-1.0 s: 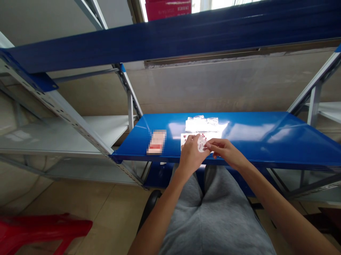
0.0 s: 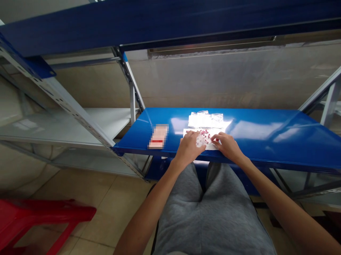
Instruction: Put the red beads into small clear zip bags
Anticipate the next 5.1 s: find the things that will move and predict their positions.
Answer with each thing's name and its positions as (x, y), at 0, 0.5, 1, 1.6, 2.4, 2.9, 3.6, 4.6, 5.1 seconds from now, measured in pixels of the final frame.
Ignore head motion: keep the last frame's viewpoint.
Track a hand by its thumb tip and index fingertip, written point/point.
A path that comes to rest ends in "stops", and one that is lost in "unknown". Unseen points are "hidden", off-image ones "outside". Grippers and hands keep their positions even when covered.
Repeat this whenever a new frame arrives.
right hand: (215, 141)/(212, 142) (209, 138)/(208, 140) (210, 141)/(209, 142) (206, 139)/(207, 143) (209, 142)/(208, 143) (204, 140)/(204, 143) (208, 139)/(206, 140) (213, 139)/(213, 141) (211, 137)/(210, 138)

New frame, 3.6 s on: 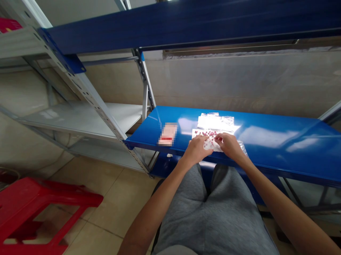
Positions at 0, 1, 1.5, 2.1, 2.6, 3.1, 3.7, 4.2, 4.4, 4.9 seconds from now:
small clear zip bag: (208, 145) (209, 145) (210, 146) (210, 145) (211, 145) (217, 151) (219, 148) (221, 150) (220, 150) (222, 152)
left hand: (212, 150)/(211, 138) (213, 150)/(210, 137) (215, 151)/(213, 138) (214, 150)/(212, 138) (218, 151)/(215, 137) (215, 140)/(215, 137) (217, 141)/(215, 142) (216, 141)/(215, 144) (216, 141)/(217, 145) (220, 143)/(221, 145)
right hand: (217, 140)/(215, 141) (222, 141)/(222, 142) (221, 138)/(219, 140) (218, 139)/(218, 141) (215, 146)/(216, 152) (225, 143)/(224, 143) (227, 143)/(228, 147) (227, 142)/(229, 147) (225, 144)/(228, 146) (225, 145)/(226, 147)

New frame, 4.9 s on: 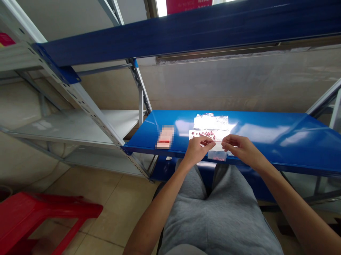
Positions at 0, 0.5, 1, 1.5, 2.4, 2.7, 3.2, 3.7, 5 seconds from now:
small clear zip bag: (218, 151) (221, 152) (219, 155) (226, 158) (254, 146) (252, 147) stops
small clear zip bag: hidden hidden hidden hidden hidden hidden (209, 121) (210, 120) (201, 136)
left hand: (216, 143)/(216, 145) (219, 145)/(219, 146) (219, 147)/(220, 146) (227, 152)/(227, 149) (244, 141)/(248, 134) (240, 138)/(243, 134) (204, 126)/(206, 119) (206, 124)/(208, 120) (208, 140)/(204, 128)
right hand: (220, 144)/(222, 146) (221, 145)/(223, 149) (221, 148)/(223, 152) (231, 150)/(229, 150) (254, 147)/(254, 146) (253, 142)/(256, 143) (214, 119)/(215, 118) (213, 119)/(214, 117) (203, 135)/(203, 140)

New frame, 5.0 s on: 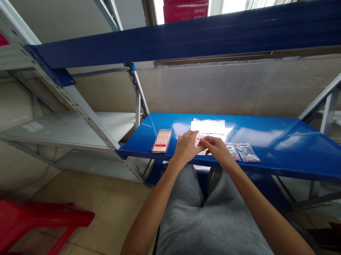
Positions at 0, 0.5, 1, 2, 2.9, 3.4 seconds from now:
small clear zip bag: (198, 140) (189, 141) (191, 145) (187, 145) (184, 151) (182, 152)
left hand: (205, 145)/(201, 133) (195, 148)/(193, 134) (197, 152)/(197, 138) (195, 147)/(191, 136) (194, 150)/(192, 139) (192, 151)/(190, 139)
right hand: (200, 139)/(200, 145) (206, 148)/(204, 148) (203, 143)/(202, 145) (201, 148)/(201, 149) (198, 142)/(195, 143) (198, 146)/(196, 148)

